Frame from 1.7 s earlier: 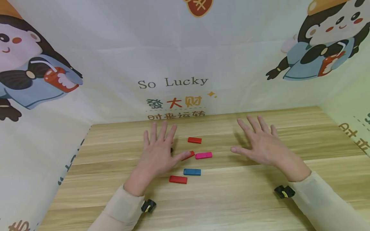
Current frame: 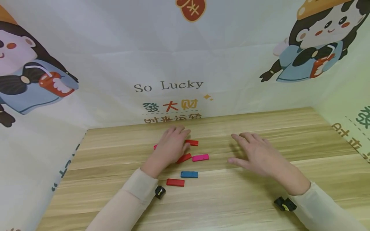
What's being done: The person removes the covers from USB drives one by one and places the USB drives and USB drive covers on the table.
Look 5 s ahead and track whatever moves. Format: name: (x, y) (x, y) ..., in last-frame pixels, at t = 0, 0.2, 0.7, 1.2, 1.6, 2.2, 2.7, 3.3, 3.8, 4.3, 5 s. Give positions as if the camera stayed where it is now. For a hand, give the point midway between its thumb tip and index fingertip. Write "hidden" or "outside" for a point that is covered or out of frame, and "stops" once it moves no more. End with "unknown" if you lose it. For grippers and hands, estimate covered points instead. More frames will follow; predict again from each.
red USB drive: (190, 142) (190, 142) (191, 143) (191, 143) (191, 144) (191, 143) (192, 144) (195, 146) (198, 149) (201, 149) (202, 146)
red USB drive cover: (196, 143) (196, 143) (196, 143) (196, 143) (195, 144) (195, 143) (197, 143) (200, 146) (203, 148) (207, 148) (209, 145)
left hand: (185, 136) (187, 136) (187, 140) (186, 141) (185, 143) (185, 142) (187, 143) (189, 144) (192, 147) (195, 147) (197, 145)

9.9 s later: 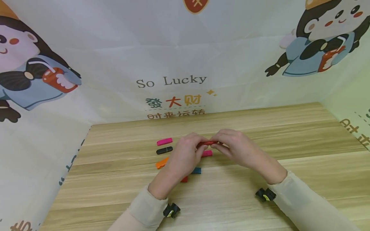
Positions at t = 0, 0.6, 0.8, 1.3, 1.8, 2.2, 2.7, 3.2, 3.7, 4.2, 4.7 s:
red USB drive: (206, 143) (205, 143) (204, 143) (203, 140) (205, 135) (209, 130) (213, 124) (217, 121) (220, 125) stops
red USB drive cover: (214, 142) (215, 142) (217, 142) (222, 141) (230, 142) (232, 143) (235, 144) (236, 147) stops
left hand: (203, 142) (202, 142) (201, 142) (200, 140) (201, 134) (203, 129) (207, 123) (210, 120) (213, 123) stops
right hand: (204, 143) (206, 143) (207, 142) (213, 141) (220, 142) (224, 142) (227, 143) (227, 146) stops

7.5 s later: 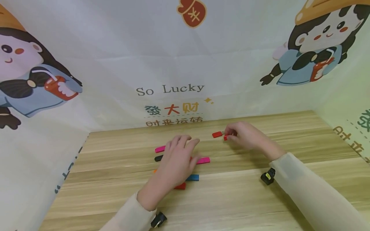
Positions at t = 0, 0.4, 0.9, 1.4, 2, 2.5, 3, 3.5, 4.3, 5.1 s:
left hand: (195, 146) (190, 152) (187, 157) unknown
right hand: (218, 136) (218, 135) (217, 135) (217, 135) (218, 133) (216, 134) (217, 141) (217, 145) (216, 147) (216, 149)

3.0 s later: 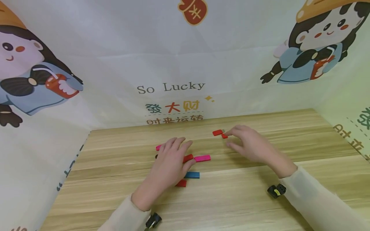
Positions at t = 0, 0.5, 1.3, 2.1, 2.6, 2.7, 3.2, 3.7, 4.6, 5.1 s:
left hand: (189, 149) (192, 147) (197, 154) (196, 157) (197, 157) (197, 157) (197, 156) (199, 152) stops
right hand: (217, 139) (217, 143) (217, 145) (216, 147) (216, 147) (215, 147) (212, 147) (208, 147) (203, 151) (201, 153)

